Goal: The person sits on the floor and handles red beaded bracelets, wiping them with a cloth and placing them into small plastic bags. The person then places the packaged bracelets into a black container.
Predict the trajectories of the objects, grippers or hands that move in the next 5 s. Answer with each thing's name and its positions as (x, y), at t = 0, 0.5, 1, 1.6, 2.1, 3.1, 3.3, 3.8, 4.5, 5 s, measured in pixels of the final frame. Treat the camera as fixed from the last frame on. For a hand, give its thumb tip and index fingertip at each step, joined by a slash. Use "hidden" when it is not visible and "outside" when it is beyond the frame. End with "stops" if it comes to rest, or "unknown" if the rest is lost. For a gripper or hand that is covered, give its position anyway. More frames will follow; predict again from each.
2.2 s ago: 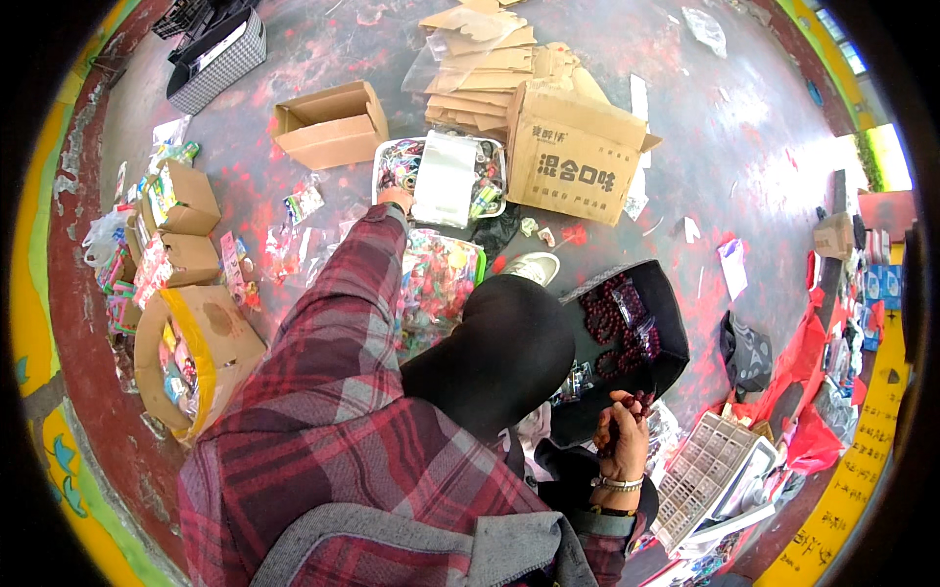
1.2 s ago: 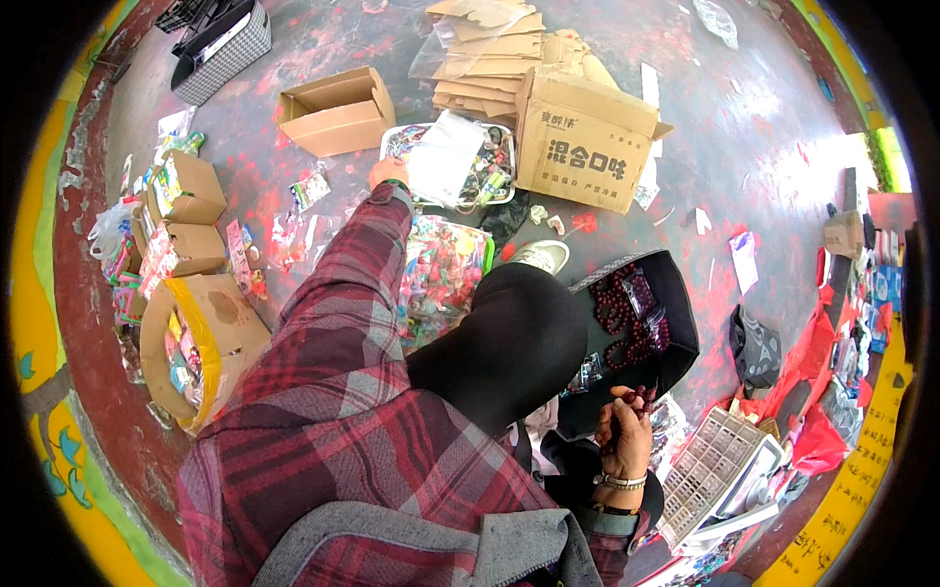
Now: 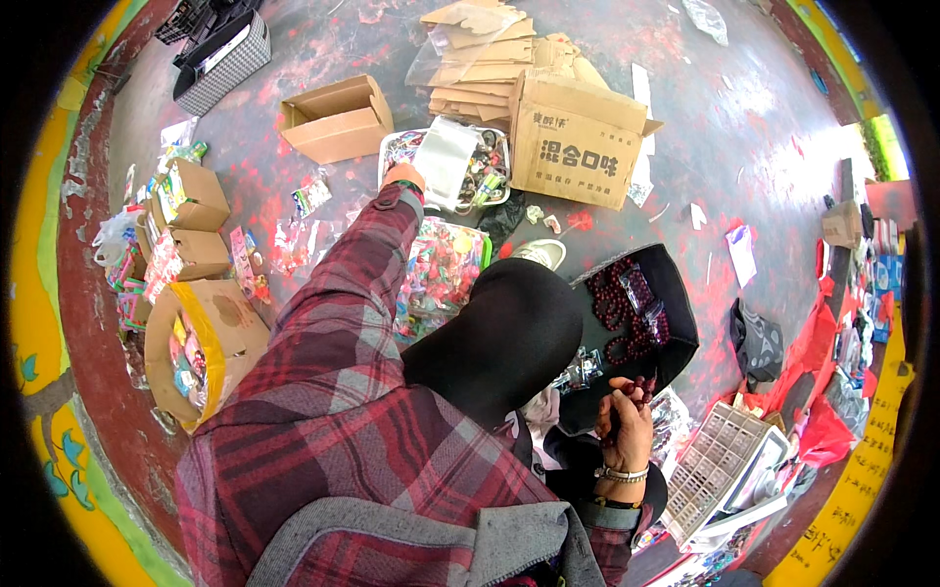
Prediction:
red beaded bracelet: hidden (637, 393) (638, 396) (636, 394) (630, 389) (615, 374) (628, 390) (629, 391) stops
whitish stack of plastic bags: (444, 161) (446, 161) (452, 166) (442, 169) (441, 156) (384, 134) (435, 161) (449, 173) stops
left hand: (421, 175)/(409, 174) (427, 167)/(426, 169) (429, 176)/(428, 177) (413, 214)/(413, 206) (399, 161)/(394, 164) (404, 179)/(405, 177) (412, 191)/(406, 190) (429, 119)/(432, 125) (424, 164)/(423, 172) (409, 207)/(403, 204)

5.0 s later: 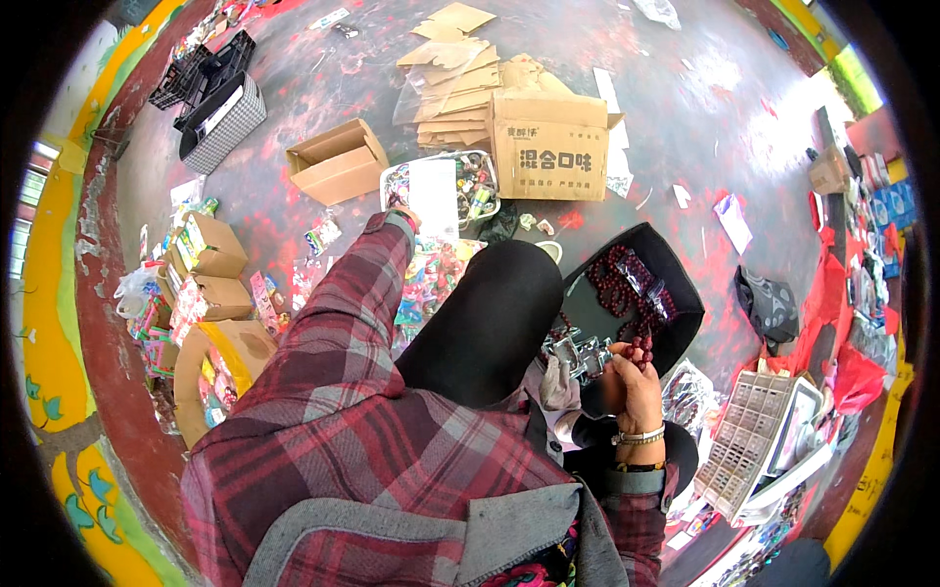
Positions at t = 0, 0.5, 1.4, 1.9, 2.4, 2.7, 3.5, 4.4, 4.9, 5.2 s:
red beaded bracelet: (637, 354) (636, 350) (661, 356) (707, 405) (712, 417) (709, 413) (713, 410) (676, 375) (684, 377) (692, 381)
small clear plastic bag: hidden (435, 147) (560, 181) (670, 396) (694, 350) (684, 343) (669, 321) (632, 379) stops
left hand: (413, 233)/(407, 231) (425, 127)/(428, 130) (542, 135)/(527, 154) (688, 321)/(670, 328) (688, 294)/(688, 300) (672, 281)/(675, 278) (669, 291)/(671, 287) (657, 359)/(663, 352) (657, 347)/(663, 344) (657, 361)/(658, 357)
right hand: (619, 356)/(616, 346) (616, 352)/(614, 344) (645, 348)/(641, 355) (712, 397)/(706, 365) (712, 398)/(713, 397) (710, 395)/(711, 393) (713, 386)/(710, 392) (668, 374)/(675, 367) (671, 371)/(672, 369) (679, 373)/(680, 370)

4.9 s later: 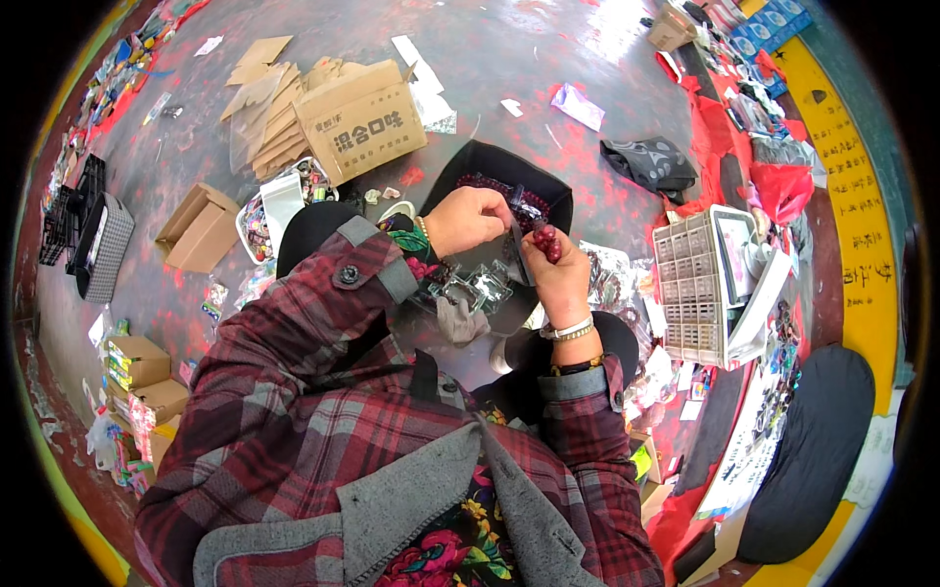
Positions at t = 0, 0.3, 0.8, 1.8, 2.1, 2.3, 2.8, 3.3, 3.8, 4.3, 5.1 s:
red beaded bracelet: (546, 242) (558, 242) (542, 243) (552, 240) (564, 242) (593, 240) (594, 234) (565, 266) (567, 258) (543, 259) (550, 251)
small clear plastic bag: (492, 260) (496, 263) (489, 267) (498, 266) (498, 264) (508, 224) (494, 195) (514, 265) (508, 265) (498, 276) (498, 275)
left hand: (501, 229)/(507, 224) (506, 241)/(508, 237) (505, 247)/(504, 239) (515, 235)/(504, 241) (511, 235)/(513, 234) (504, 211)/(514, 201) (519, 252)/(541, 231) (519, 261)/(527, 231) (516, 259)/(516, 251) (515, 243)/(518, 240) (504, 243)/(509, 240)
right hand: (528, 243)/(530, 241) (539, 241)/(539, 238) (523, 247)/(524, 248) (529, 247)/(529, 250) (548, 238)/(550, 236) (572, 228)/(566, 235) (568, 230)/(561, 228) (550, 271)/(545, 261) (556, 264)/(555, 253) (538, 259)/(538, 249) (541, 256)/(545, 254)

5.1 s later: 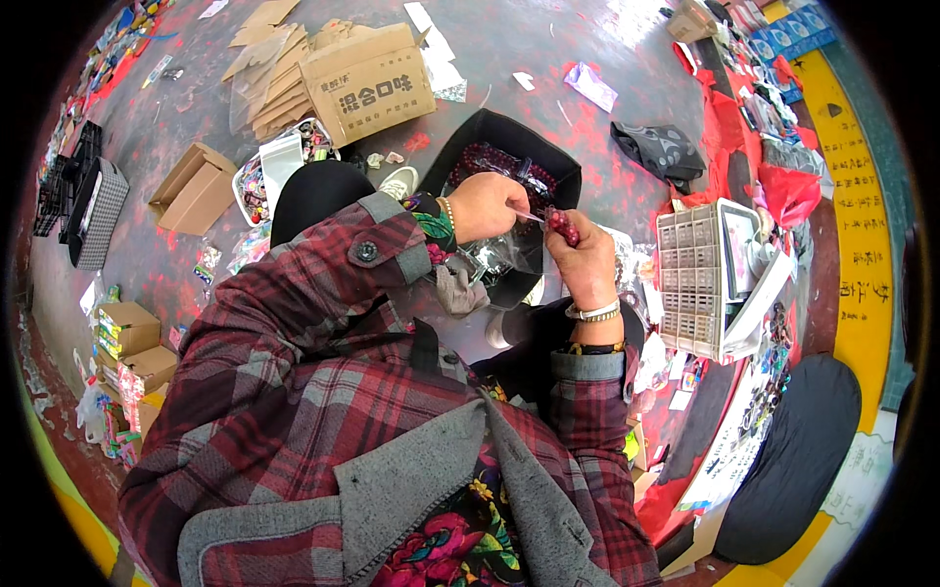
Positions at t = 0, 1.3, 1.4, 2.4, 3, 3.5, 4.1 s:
red beaded bracelet: (562, 226) (534, 248) (532, 250) (526, 257) (534, 261) (560, 226) (561, 241)
small clear plastic bag: (507, 247) (496, 253) (494, 257) (493, 275) (482, 289) (500, 251) (497, 266)
left hand: (515, 214)/(520, 212) (507, 220)/(506, 217) (505, 226)/(502, 225) (521, 246)/(519, 247) (517, 266)/(527, 259) (531, 231)/(539, 227) (528, 241)/(537, 237)
right hand: (553, 231)/(557, 228) (528, 258)/(528, 255) (527, 262)/(534, 262) (526, 260)/(535, 254) (538, 243)/(541, 244) (576, 248)/(581, 208) (569, 230)/(568, 217)

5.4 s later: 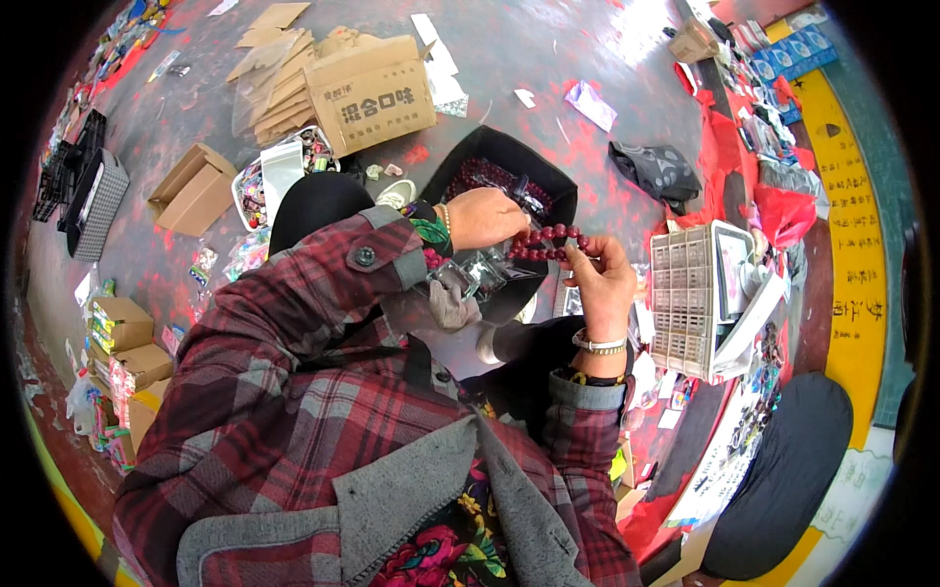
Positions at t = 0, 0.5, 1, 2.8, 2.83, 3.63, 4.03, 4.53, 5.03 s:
red beaded bracelet: (548, 244) (543, 247) (559, 243) (568, 265) (574, 260) (542, 293) (530, 285) (539, 284) (539, 282)
left hand: (526, 223)/(519, 229) (529, 220)/(529, 239) (526, 211)/(532, 226) (536, 220)/(549, 239) (536, 220)/(549, 238) (526, 238)/(529, 233) (508, 224)/(517, 220) (509, 232)/(520, 228) (512, 249)/(514, 236)
right hand: (570, 246)/(579, 247) (566, 249)/(577, 251) (572, 248)/(584, 259) (593, 259)/(598, 237) (595, 257)/(600, 236) (542, 278)/(540, 265) (535, 276)/(535, 257) (543, 272)/(539, 255) (544, 267)/(542, 254)

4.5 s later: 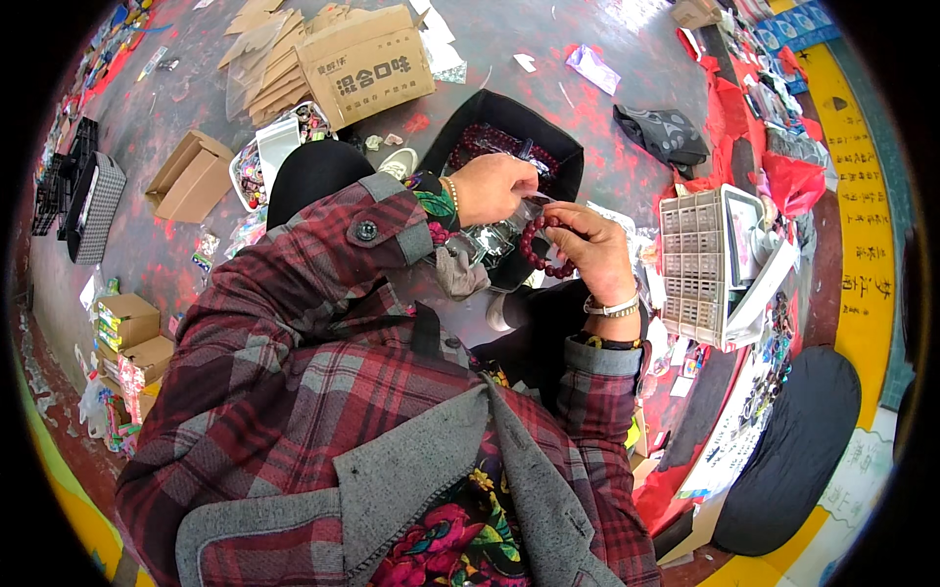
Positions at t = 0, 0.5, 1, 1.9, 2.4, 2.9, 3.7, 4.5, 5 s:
red beaded bracelet: (549, 245) (549, 243) (547, 239) (578, 211) (594, 212) (628, 208) (571, 211) stops
small clear plastic bag: (507, 230) (508, 231) (520, 225) (513, 235) (518, 234) (520, 229) (513, 249) stops
left hand: (516, 192)/(528, 189) (519, 210)/(522, 197) (507, 204)/(535, 183) (518, 201)/(519, 203) (522, 202)/(524, 201) (521, 195)/(522, 192) (530, 212)/(533, 210) (533, 233)/(536, 226) (534, 216)/(516, 217)
right hand: (553, 233)/(548, 215) (553, 227)/(552, 214) (554, 221)/(552, 209) (618, 198)/(606, 185) (643, 204)/(621, 192) (672, 214)/(654, 199) (610, 192)/(592, 186) (609, 195)/(604, 203) (613, 197)/(613, 200)

